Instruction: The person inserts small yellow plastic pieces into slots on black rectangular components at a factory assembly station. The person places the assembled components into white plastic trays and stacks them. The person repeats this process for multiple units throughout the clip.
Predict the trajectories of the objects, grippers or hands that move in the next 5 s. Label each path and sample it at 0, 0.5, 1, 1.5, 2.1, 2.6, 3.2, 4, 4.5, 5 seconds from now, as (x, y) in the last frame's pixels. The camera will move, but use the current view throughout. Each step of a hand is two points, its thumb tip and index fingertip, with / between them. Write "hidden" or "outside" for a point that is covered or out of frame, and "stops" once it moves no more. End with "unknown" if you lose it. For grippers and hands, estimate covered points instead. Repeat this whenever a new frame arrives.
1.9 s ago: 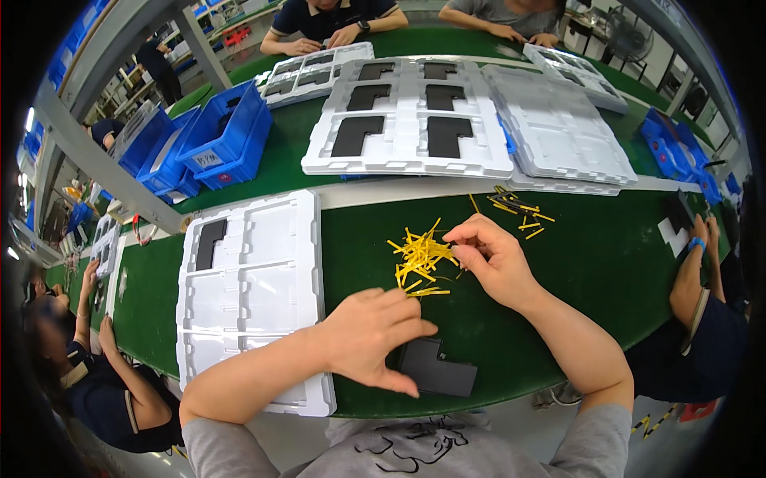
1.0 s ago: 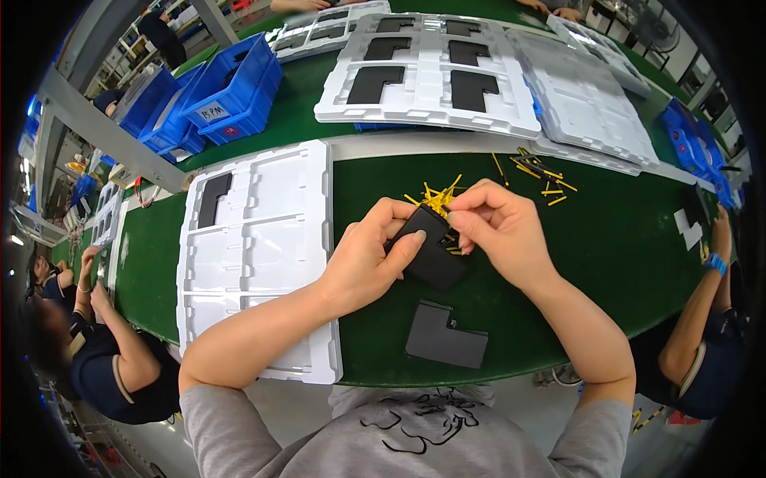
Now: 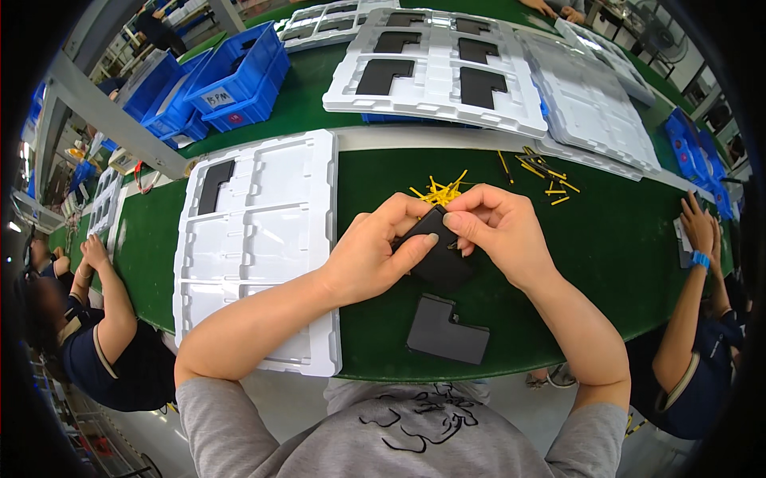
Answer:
black L-shaped component: (436, 249) (437, 252) (433, 252) (408, 199) (194, 236) (211, 235) (206, 248) stops
thin black strip with yellow backing: hidden hidden hidden (523, 164) (514, 197) (516, 211) (504, 214) (506, 241) (469, 238) (483, 199)
left hand: (429, 242)/(424, 223) (427, 242)/(424, 217) (419, 226)/(427, 188) (387, 189)/(385, 134) (184, 213)/(183, 210) (199, 214)/(188, 199) (454, 241)/(452, 238) (454, 241)/(458, 237) (455, 242)/(453, 237) (445, 263)/(435, 253)
right hand: (448, 217)/(447, 217) (449, 218)/(452, 224) (455, 228)/(444, 210) (525, 178)/(525, 177) (523, 202)/(525, 197) (525, 210)/(528, 206) (515, 214)/(518, 211) (515, 240)/(517, 233) (482, 243)/(482, 235) (490, 210)/(487, 201)

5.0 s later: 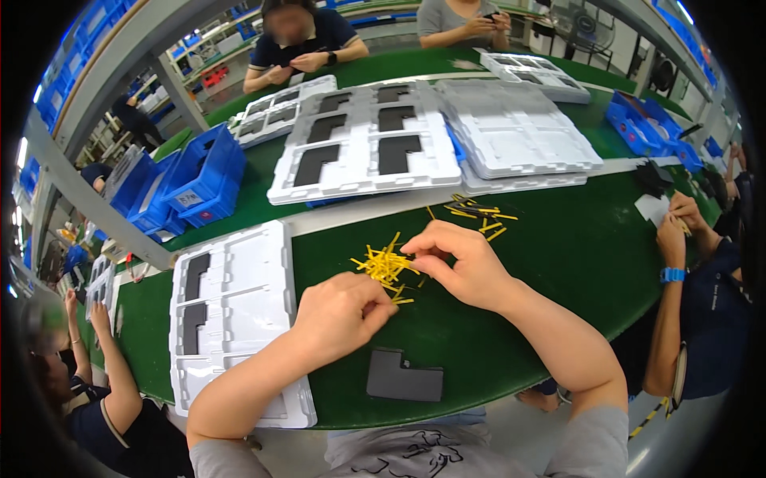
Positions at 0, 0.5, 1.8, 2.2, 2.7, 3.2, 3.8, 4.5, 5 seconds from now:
black L-shaped component: (402, 379) (408, 380) (397, 299) (400, 303) (391, 297) (388, 309) (205, 330) (201, 374) (194, 380)
thin black strip with yellow backing: hidden hidden hidden hidden hidden hidden (442, 280) (427, 262) (401, 278)
left hand: (390, 317)/(380, 311) (385, 392)/(395, 346) (393, 283)/(383, 275) (398, 286)/(384, 278) (382, 271)/(377, 246) (379, 271)/(388, 253) (194, 313)/(198, 294) (186, 364)/(178, 352) (348, 309)/(347, 292)
right hand: (417, 263)/(411, 255) (418, 257)/(412, 251) (399, 267)/(400, 267) (402, 264)/(406, 272) (414, 238)/(402, 262) (406, 274)/(404, 270) (454, 281)/(462, 270) (442, 261)/(438, 253) (412, 280)/(406, 273)

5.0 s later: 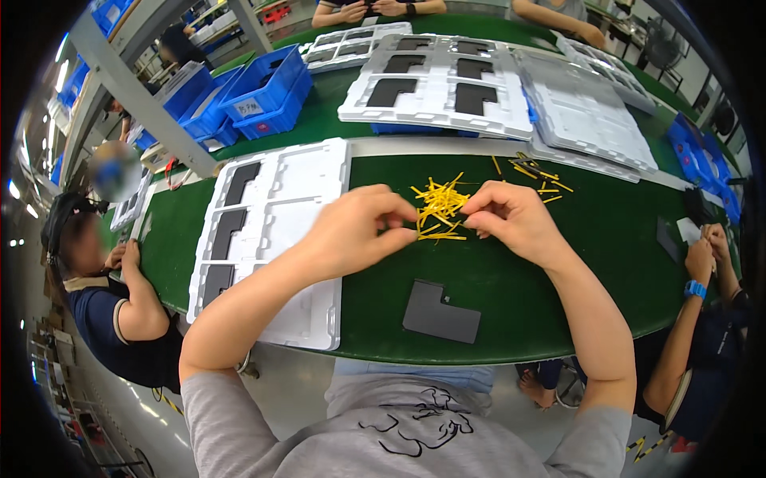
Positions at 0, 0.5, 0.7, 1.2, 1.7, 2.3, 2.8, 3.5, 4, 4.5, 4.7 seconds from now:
black L-shaped component: (439, 315) (439, 315) (439, 315) (441, 320) (449, 230) (454, 231) (449, 229) (356, 161) (299, 173) (307, 172) (295, 173)
thin black strip with yellow backing: (460, 216) (452, 225) (451, 229) (471, 181) (465, 184) hidden hidden hidden hidden hidden hidden
thin black strip with yellow backing: hidden hidden hidden hidden hidden hidden hidden (545, 192) (539, 194) (496, 205) (466, 200)
left hand: (401, 234)/(403, 218) (442, 225)/(437, 226) (438, 227)/(434, 229) (414, 334)/(429, 279) (445, 216)/(441, 208) (447, 217)/(441, 206) (440, 207)/(444, 181) (337, 141)/(350, 120) (300, 154)/(294, 153) (305, 150)/(292, 138) (372, 167)/(370, 155)
right hand: (469, 220)/(465, 212) (464, 226)/(465, 221) (463, 222)/(464, 217) (486, 186)/(477, 173) (475, 197)/(470, 188) (464, 201)/(461, 197) (467, 198)/(458, 201) (550, 194)/(548, 186) (548, 197)/(549, 195) (507, 204)/(500, 201) (483, 208)/(472, 200)

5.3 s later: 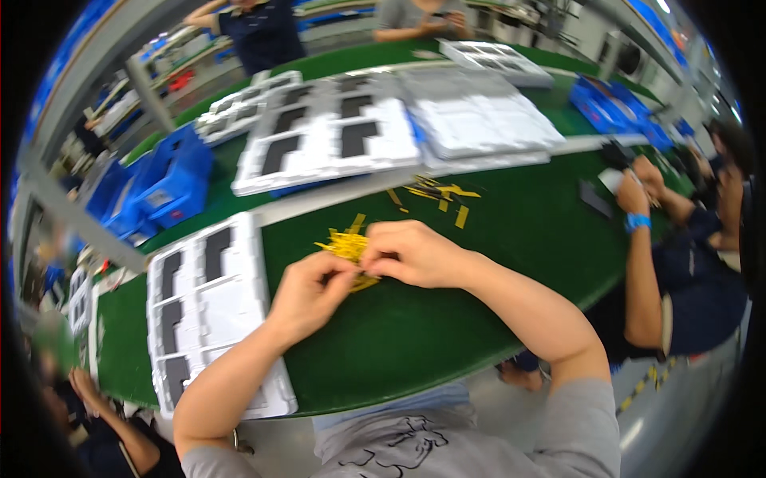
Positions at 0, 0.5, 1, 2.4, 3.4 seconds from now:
black L-shaped component: (594, 198) (594, 198) (597, 199) (391, 328) (361, 277)
thin black strip with yellow backing: (359, 269) hidden hidden (379, 222) hidden
left hand: (349, 274)/(350, 273) (330, 265)/(325, 261) (281, 260)/(173, 279) (383, 338)/(370, 290) (367, 273)/(353, 257)
right hand: (374, 274)/(372, 265) (525, 125)/(522, 118) (601, 185)/(597, 185) (391, 223)/(389, 220) (369, 248)/(366, 243)

